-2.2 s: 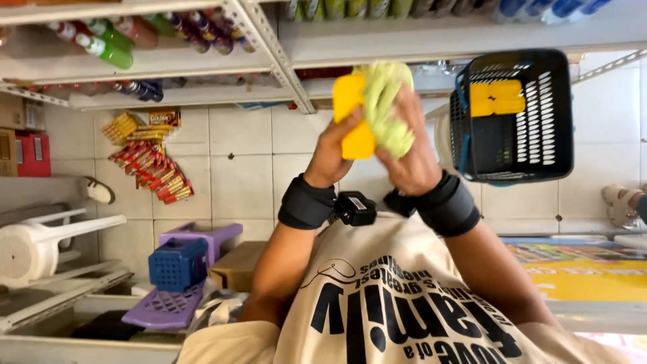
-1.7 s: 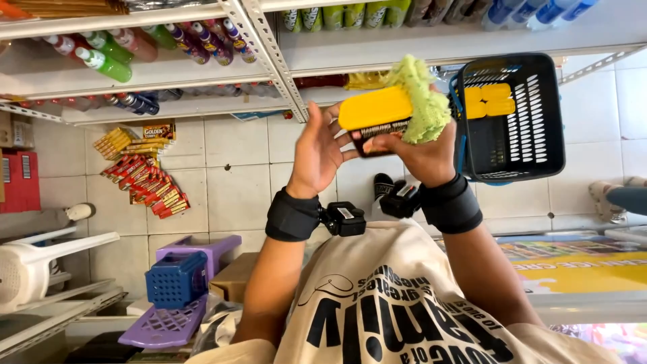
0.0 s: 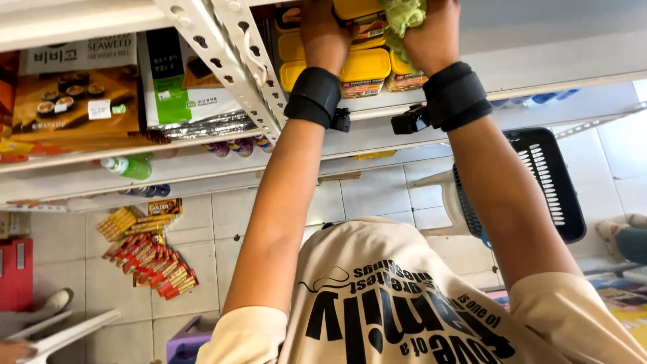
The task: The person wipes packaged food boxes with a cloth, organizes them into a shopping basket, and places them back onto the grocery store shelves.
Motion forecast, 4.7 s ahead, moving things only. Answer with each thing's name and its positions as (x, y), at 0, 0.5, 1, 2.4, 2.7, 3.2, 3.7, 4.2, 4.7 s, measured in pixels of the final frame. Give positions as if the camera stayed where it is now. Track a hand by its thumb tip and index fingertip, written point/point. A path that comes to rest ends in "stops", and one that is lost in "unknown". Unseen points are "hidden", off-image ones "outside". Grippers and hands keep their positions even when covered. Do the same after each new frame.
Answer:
yellow-lidded luncheon meat can: (511, 174) (511, 174) (511, 174) (581, 194) (556, 183) (445, 212) (419, 290) (484, 227) (474, 200)
light green cloth: (403, 20) (445, 32) (556, 241) hidden (594, 202) (455, 252) (431, 253) (513, 187) (494, 159)
left hand: (353, 23)/(336, 2) (352, 39)/(333, 16) (506, 176)/(501, 164) (575, 189)/(563, 184) (551, 186)/(555, 181) (418, 213)/(449, 194) (378, 242)/(398, 252) (503, 240)/(478, 217) (491, 217)/(465, 190)
right hand: (409, 18)/outside (429, 40)/(440, 22) (555, 230)/(554, 226) unknown

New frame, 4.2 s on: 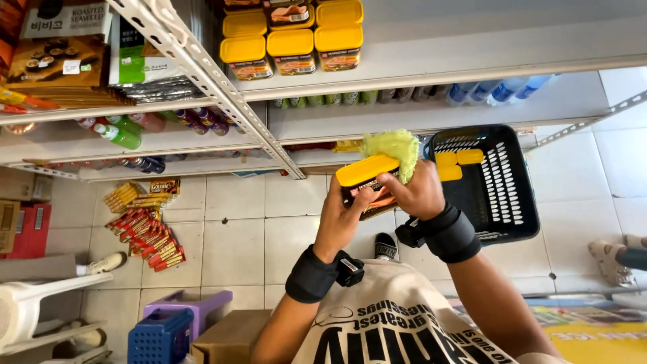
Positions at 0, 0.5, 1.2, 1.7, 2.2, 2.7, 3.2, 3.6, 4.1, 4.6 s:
yellow-lidded luncheon meat can: (369, 185) (373, 161) (273, 21) (287, 18) stops
yellow-lidded luncheon meat can: (450, 173) (450, 173) (450, 173) (450, 173) (450, 173) (450, 173) (450, 173) (465, 173) (504, 149) (354, 179)
light green cloth: (396, 151) (392, 129) (306, 17) (408, 117) (465, 187) (470, 200) (463, 187) (479, 187) (526, 170) (402, 157)
left hand: (368, 190)/(360, 174) (376, 177)/(358, 153) (274, 39)/(257, 13) (279, 27)/(260, 8) (286, 47)/(248, 23) (315, 76)/(272, 66) (293, 55)/(263, 57) (289, 45)/(291, 51) (288, 55)/(291, 59) (335, 168)/(357, 158)
right hand: (375, 175)/(378, 158) (383, 170)/(378, 131) (308, 39)/(307, 3) (402, 125)/(412, 115) (463, 190)/(467, 187) (475, 194)/(477, 200) (457, 180)/(464, 180) (474, 180)/(479, 178) (518, 167)/(522, 158) (394, 165)/(393, 147)

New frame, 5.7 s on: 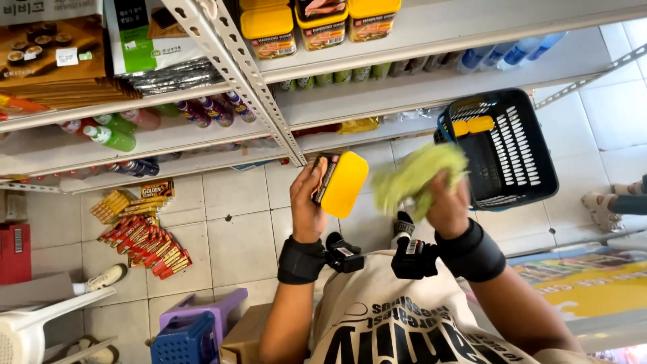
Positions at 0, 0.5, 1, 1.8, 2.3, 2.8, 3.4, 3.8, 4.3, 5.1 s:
yellow-lidded luncheon meat can: (340, 184) (460, 160) (467, 123) outside outside outside stops
yellow-lidded luncheon meat can: (480, 124) (480, 124) (480, 124) (480, 124) (480, 124) (480, 124) (480, 124) (474, 128) (529, 133) (391, 175)
light green cloth: (419, 177) (497, 130) (476, 94) outside outside outside (563, 187) (564, 217) (569, 191) (385, 140)
left hand: (314, 169)/(327, 156) (424, 136)/(448, 149) (509, 117)/(472, 93) (391, 24)/outside (332, 97)/(328, 87) (362, 114)/(360, 104) (496, 137)/(481, 132) (469, 134)/(469, 121) (527, 137)/(512, 125) (377, 152)/(383, 138)
right hand: (417, 190)/(415, 174) (467, 181)/(467, 141) (496, 108)/(470, 101) outside outside outside (559, 184)/(560, 183) (561, 223)/(566, 216) (569, 204)/(578, 191) (399, 146)/(393, 127)

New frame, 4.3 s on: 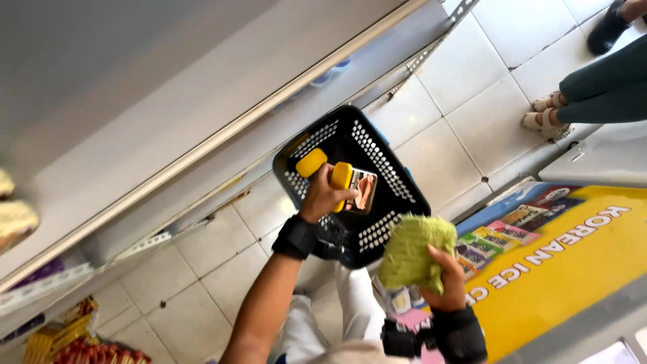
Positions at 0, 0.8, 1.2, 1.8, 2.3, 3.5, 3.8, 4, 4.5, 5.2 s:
yellow-lidded luncheon meat can: (354, 188) outside outside outside outside outside outside outside outside outside
light green cloth: (417, 252) outside outside outside (93, 344) (216, 245) (220, 250) (212, 273) (289, 313) (326, 155)
left hand: (355, 191)/(340, 173) outside/(111, 363) outside outside outside outside outside outside outside (275, 309)/(270, 300)
right hand: (419, 271)/(425, 249) outside outside outside (78, 362)/(75, 350) (209, 255)/(213, 238) (212, 262)/(218, 243) (202, 279)/(209, 261) (288, 313)/(294, 308) (320, 162)/(309, 153)

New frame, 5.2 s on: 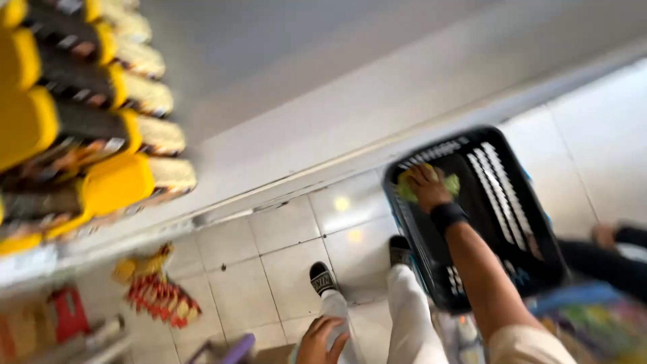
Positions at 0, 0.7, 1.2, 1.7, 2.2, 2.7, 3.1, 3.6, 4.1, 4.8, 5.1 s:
yellow-lidded luncheon meat can: (35, 205) (35, 205) (35, 205) (35, 205) (35, 205) (35, 205) (30, 200) outside outside outside outside
yellow-lidded luncheon meat can: (412, 180) (401, 343) outside outside outside outside (78, 195) (82, 192) (85, 187) (85, 179) (85, 179)
light green cloth: (429, 184) (441, 338) outside outside outside outside (93, 187) (110, 179) (123, 188) (196, 181) (248, 235)
left hand: (345, 334)/(341, 322) (351, 363)/(351, 323) outside outside outside outside (53, 224)/outside (0, 251)/outside outside (56, 218)/outside (75, 226)/(13, 249)
right hand: (419, 189)/(410, 177) (421, 345)/(423, 300) outside outside outside outside (115, 219)/(75, 177) (119, 200)/(92, 177) (126, 205)/(110, 184) (188, 208)/(192, 168) (237, 252)/(254, 218)

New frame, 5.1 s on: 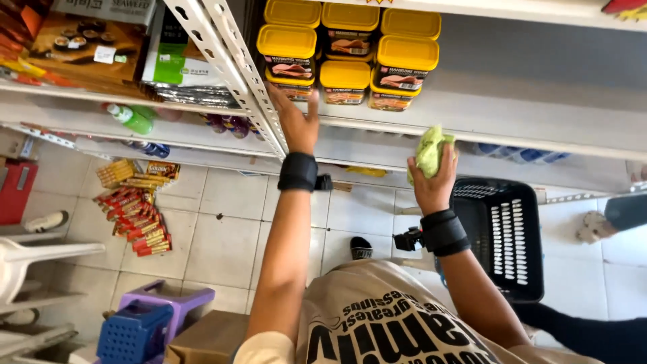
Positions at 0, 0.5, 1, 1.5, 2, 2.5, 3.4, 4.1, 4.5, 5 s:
light green cloth: (431, 153) (345, 235) (258, 215) (309, 238) (431, 330) (462, 306) (327, 232) (162, 205) (147, 190) (131, 211)
black shopping basket with blue handles: (489, 240) (489, 240) (489, 240) (489, 240) (489, 240) (482, 236) (264, 234) (204, 255) (185, 252) (185, 252)
left hand: (317, 91)/(265, 81) (234, 326)/(224, 323) (206, 330)/(202, 328) (182, 305)/(183, 306) (194, 282)/(191, 290) (248, 326)/(239, 322) (228, 292)/(225, 303) (197, 279)/(185, 292) (142, 247)/(143, 252) (150, 246)/(164, 253)
right hand: (410, 162)/(445, 143) (342, 249)/(352, 228) (256, 223)/(261, 213) (300, 242)/(313, 236) (433, 308)/(442, 334) (456, 287)/(464, 296) (314, 228)/(316, 224) (159, 216)/(165, 206) (149, 197)/(148, 190) (134, 219)/(127, 208)

